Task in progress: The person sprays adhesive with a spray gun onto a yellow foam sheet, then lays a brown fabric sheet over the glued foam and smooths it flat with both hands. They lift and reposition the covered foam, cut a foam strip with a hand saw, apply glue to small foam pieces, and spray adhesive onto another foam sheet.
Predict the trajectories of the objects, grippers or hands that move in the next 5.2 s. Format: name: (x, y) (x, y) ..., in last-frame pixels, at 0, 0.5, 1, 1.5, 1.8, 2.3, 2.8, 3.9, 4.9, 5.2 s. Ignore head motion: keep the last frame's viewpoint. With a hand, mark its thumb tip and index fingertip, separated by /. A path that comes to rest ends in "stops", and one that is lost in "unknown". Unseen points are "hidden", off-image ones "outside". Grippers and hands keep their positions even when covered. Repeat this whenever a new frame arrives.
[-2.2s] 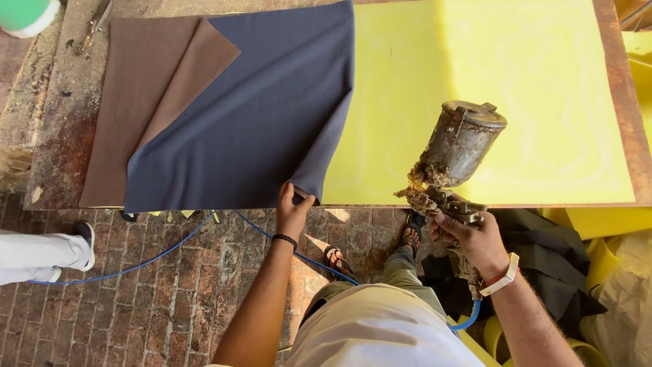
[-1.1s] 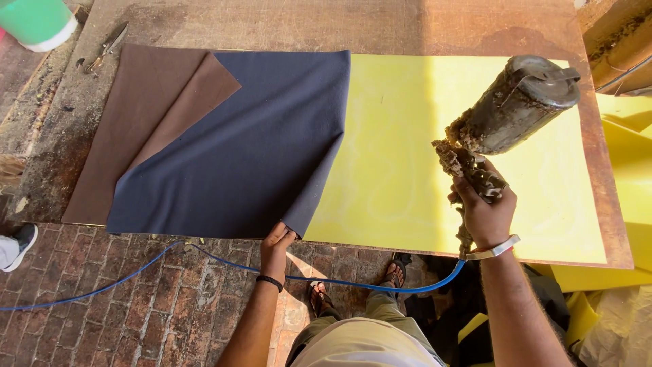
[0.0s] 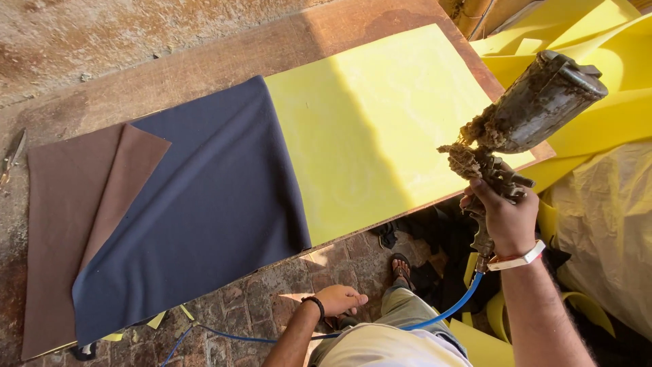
glue-crusted metal spray gun: (501, 137) (557, 140) (625, 76) (624, 128) (592, 92) (418, 122) (140, 202) outside outside outside
left hand: (366, 296)/(360, 300) (377, 243)/(374, 242) (398, 229)/(391, 226) (406, 227)/(398, 227) (377, 245)/(370, 242) (276, 297)/(275, 290) (179, 332)/(168, 301) outside outside outside
right hand: (477, 180)/(478, 168) (527, 178)/(527, 170) (586, 117)/(594, 100) (593, 167)/(592, 154) (554, 132)/(558, 121) (406, 164)/(408, 145) (156, 252)/(163, 226) outside (16, 291)/(27, 284) (31, 294)/(41, 288)

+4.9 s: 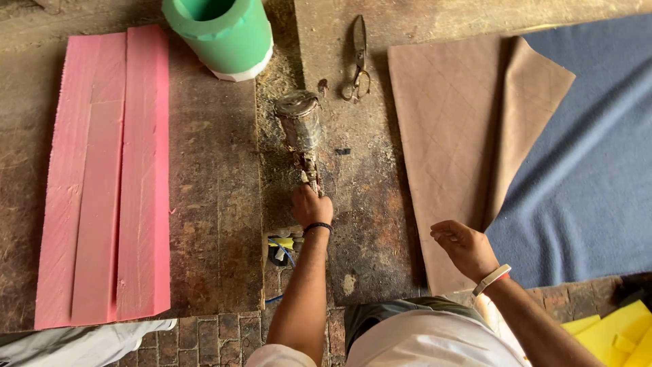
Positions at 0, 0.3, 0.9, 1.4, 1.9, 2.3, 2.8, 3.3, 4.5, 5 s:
glue-crusted metal spray gun: (303, 141) (307, 138) (318, 149) (328, 150) (328, 150) hidden hidden hidden hidden hidden
brown fabric sheet with navy backing: (525, 158) (525, 158) (537, 170) (578, 167) (619, 167) (617, 166) hidden hidden outside outside
left hand: (316, 198)/(307, 188) (322, 179)/(309, 186) (334, 214)/(314, 206) (455, 236)/(455, 231) (569, 253)/(564, 223) outside outside outside outside outside
right hand: (438, 237)/(436, 229) (446, 243)/(445, 236) (478, 257)/(505, 244) (577, 253)/(575, 242) outside outside unknown

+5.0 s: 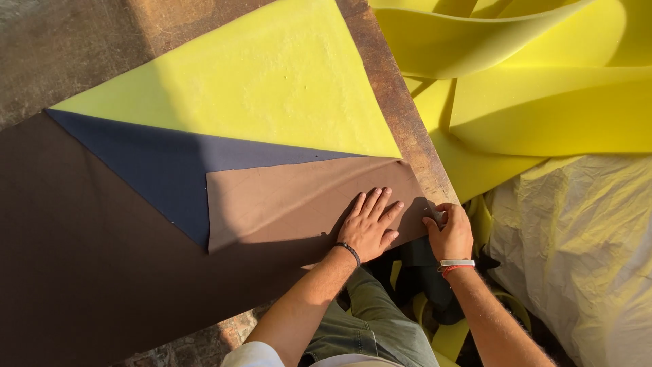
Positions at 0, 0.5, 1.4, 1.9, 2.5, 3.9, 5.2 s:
brown fabric sheet with navy backing: (183, 229) (141, 234) (146, 223) (157, 217) (132, 227) (157, 186) (212, 138)
left hand: (395, 231)/(399, 201) (242, 198)/(208, 179) (270, 192)/(267, 187) (316, 125)/(328, 118) (319, 153)/(316, 145) (198, 182)/(173, 155) (320, 51)/(322, 15)
right hand: (426, 220)/(436, 210) (341, 228)/(329, 209) (303, 232)/(317, 202) (330, 170)/(349, 136) (324, 156)/(319, 131) (333, 25)/(331, 21) (323, 21)/(331, 4)

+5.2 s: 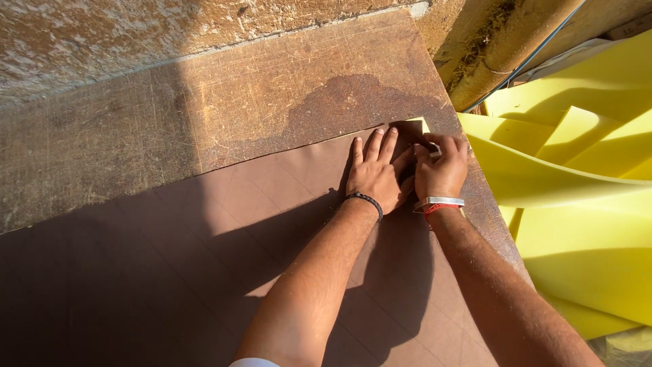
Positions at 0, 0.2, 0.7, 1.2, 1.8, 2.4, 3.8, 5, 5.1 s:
brown fabric sheet with navy backing: (260, 265) (234, 275) stops
left hand: (408, 180)/(415, 143) (416, 158)/(423, 128) (373, 186)/(362, 149) (350, 199)/(338, 164) (381, 350)/(368, 300) (172, 355)/(133, 316) (204, 358)/(171, 320) (338, 307)/(327, 261) (348, 264)/(335, 221)
right hand: (417, 152)/(432, 137) (378, 243)/(384, 217) (372, 172)/(396, 129) (403, 231)/(438, 194) outside outside/(201, 324) (191, 300)/(194, 258) (408, 335)/(447, 305) (386, 309)/(417, 272)

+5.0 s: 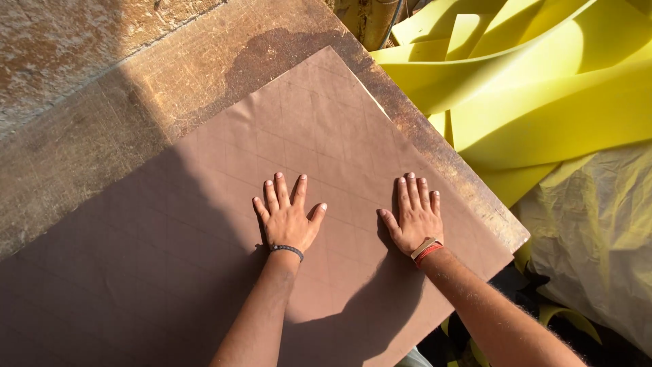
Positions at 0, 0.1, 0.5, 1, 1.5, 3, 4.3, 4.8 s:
left hand: (322, 205)/(301, 175) (318, 172)/(297, 142) (302, 100)/(278, 76) (233, 137)/(201, 120) (266, 152)/(235, 131) (362, 309)/(354, 272) (315, 344)/(296, 314) outside
right hand: (382, 208)/(404, 176) (359, 195)/(374, 159) (305, 107)/(314, 70) (300, 81)/(316, 44) (362, 153)/(390, 120) (396, 319)/(411, 280) (423, 315)/(416, 300) outside/(276, 353)

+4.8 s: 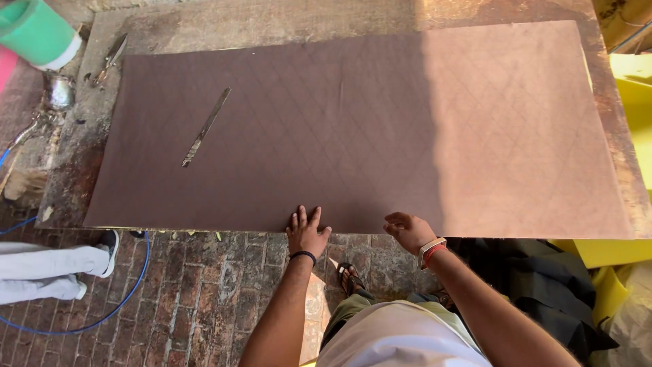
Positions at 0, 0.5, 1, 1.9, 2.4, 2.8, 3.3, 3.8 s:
left hand: (331, 226)/(318, 203) (303, 235)/(289, 209) (277, 287)/(269, 287) outside outside outside outside outside
right hand: (386, 224)/(387, 217) (344, 213)/(346, 205) (300, 225)/(293, 214) (165, 352)/(168, 343) outside outside outside outside

